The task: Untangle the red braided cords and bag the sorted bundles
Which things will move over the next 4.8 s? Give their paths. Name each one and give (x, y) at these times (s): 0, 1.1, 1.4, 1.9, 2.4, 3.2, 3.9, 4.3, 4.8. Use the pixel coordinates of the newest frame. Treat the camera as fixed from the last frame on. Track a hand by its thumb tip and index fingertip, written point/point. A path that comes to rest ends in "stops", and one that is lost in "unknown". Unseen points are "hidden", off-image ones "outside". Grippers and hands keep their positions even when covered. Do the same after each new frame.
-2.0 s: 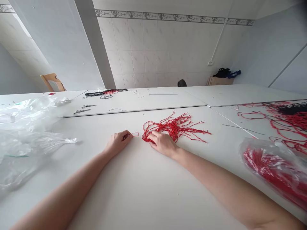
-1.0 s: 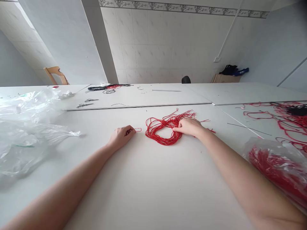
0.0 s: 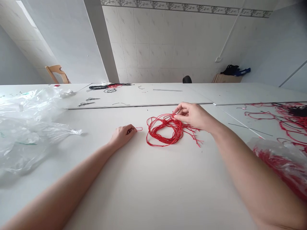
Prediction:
small bunch of knotted red cords: hidden (162, 104) (160, 106) (158, 117) (153, 120) (147, 121) (145, 120) stops
left hand: (135, 130)/(135, 133) (145, 128)/(151, 134) (149, 133)/(149, 137) (140, 127)/(141, 129) (137, 127)/(137, 127) (128, 122)/(126, 121) (123, 121)/(121, 120) (122, 117)/(125, 117) (127, 121)/(125, 122)
right hand: (175, 117)/(176, 115) (177, 99)/(177, 98) (178, 101)/(179, 99) (179, 112)/(176, 107) (175, 112)/(176, 115) (177, 119)/(175, 121) (183, 116)/(181, 120) (186, 115)/(186, 118) (187, 112)/(188, 115)

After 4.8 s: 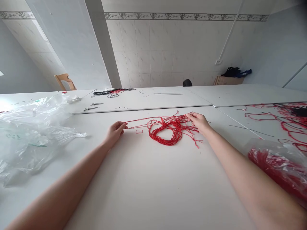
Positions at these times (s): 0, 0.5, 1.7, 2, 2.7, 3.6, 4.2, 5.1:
small bunch of knotted red cords: (145, 122) (144, 127) (143, 127) (143, 127) (157, 117) (147, 126) (144, 125) (149, 121)
left hand: (128, 124)/(126, 125) (129, 126)/(127, 123) (129, 127)/(128, 123) (130, 128)/(128, 123) (131, 121)/(132, 119) (134, 126)/(131, 123) (137, 121)/(136, 119) (138, 120)/(141, 110)
right hand: (185, 114)/(187, 118) (184, 119)/(184, 122) (186, 119)/(185, 119) (187, 117)/(187, 118) (199, 109)/(200, 107) (198, 112)/(198, 114) (175, 109)/(176, 112) (151, 126)/(149, 137)

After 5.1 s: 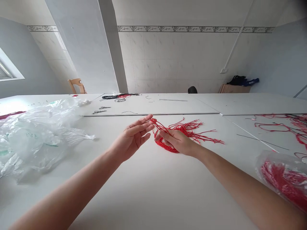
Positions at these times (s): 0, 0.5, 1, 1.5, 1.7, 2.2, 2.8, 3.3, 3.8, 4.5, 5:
small bunch of knotted red cords: (159, 127) (160, 123) (138, 116) (137, 115) (137, 115) (126, 113) (113, 113) (111, 113) (81, 125) (140, 143) (144, 150)
left hand: (148, 125)/(151, 115) (144, 122)/(145, 113) (109, 111)/(108, 101) (104, 109)/(103, 100) (102, 107)/(101, 99) (82, 102)/(80, 96) (75, 102)/(73, 97) (75, 103)/(69, 97) (71, 88)/(64, 78) (148, 129)/(149, 117) (152, 135)/(154, 119)
right hand: (161, 131)/(157, 142) (172, 127)/(177, 133) (171, 131)/(173, 138) (174, 125)/(175, 132) (175, 125)/(175, 133) (184, 128)/(192, 137) (184, 137)/(187, 142) (184, 138)/(187, 143) (175, 141)/(177, 146) (158, 135)/(156, 138) (159, 140)/(152, 138)

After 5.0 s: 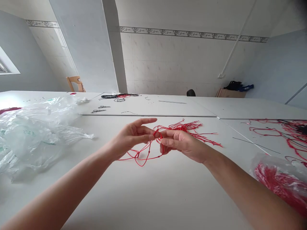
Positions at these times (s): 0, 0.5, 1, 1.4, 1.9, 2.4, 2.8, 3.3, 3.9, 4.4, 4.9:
small bunch of knotted red cords: (145, 149) (83, 128) (130, 134) (129, 111) (121, 122) (144, 130) (149, 131) (149, 132) (149, 134) (149, 134) (122, 123)
single knotted red cord: hidden (199, 116) (173, 126) (179, 157) (156, 118) (158, 136) hidden hidden hidden hidden hidden
left hand: (154, 135)/(156, 120) (63, 85)/(59, 84) (133, 104)/(134, 94) (116, 79)/(116, 73) (124, 85)/(126, 79) (152, 113)/(155, 109) (149, 107)/(153, 106) (150, 110)/(144, 120) (155, 108)/(161, 119) (158, 110)/(161, 119) (110, 80)/(114, 74)
right hand: (161, 141)/(153, 138) (230, 74)/(215, 80) (185, 91)/(170, 97) (174, 121)/(165, 126) (152, 111)/(147, 114) (154, 115)/(150, 119) (149, 122)/(152, 122) (150, 122)/(149, 117) (150, 124)/(150, 122) (151, 129)/(147, 115) (171, 136)/(172, 135)

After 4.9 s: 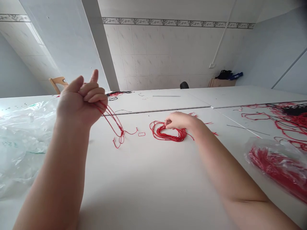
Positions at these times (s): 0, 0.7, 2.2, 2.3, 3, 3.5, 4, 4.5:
small bunch of knotted red cords: (114, 123) (110, 123) (145, 128) (145, 128) (142, 120) (115, 119) (107, 131) (109, 132)
left hand: (94, 76)/(97, 69) (94, 76)/(97, 62) (147, 105)/(155, 105) (145, 104)/(152, 103) (137, 97)/(149, 92) (76, 69)/(79, 62) (74, 69)/(73, 57) (88, 71)/(86, 64)

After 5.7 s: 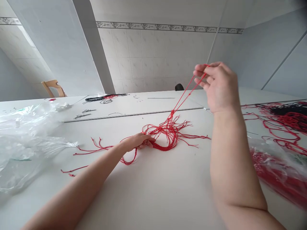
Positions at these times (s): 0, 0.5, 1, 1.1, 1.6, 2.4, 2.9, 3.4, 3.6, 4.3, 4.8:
coiled bundle of red braided cords: (166, 135) (163, 136) (154, 138) stops
small bunch of knotted red cords: (129, 157) (126, 156) (126, 155) (128, 154) (129, 140) (129, 130) (129, 130) (127, 131) (127, 133) (99, 115) (86, 141)
single knotted red cord: (185, 97) (199, 100) (218, 104) (184, 97) (145, 109) hidden hidden hidden hidden hidden hidden
left hand: (155, 138)/(152, 145) (152, 137)/(151, 143) (152, 130)/(152, 139) (150, 123)/(156, 136) (134, 107)/(140, 122) (128, 101)/(141, 99) (127, 101)/(140, 98) (126, 99)/(140, 99) (127, 100)/(140, 99) (56, 62)/(82, 60) (54, 72)/(67, 63)

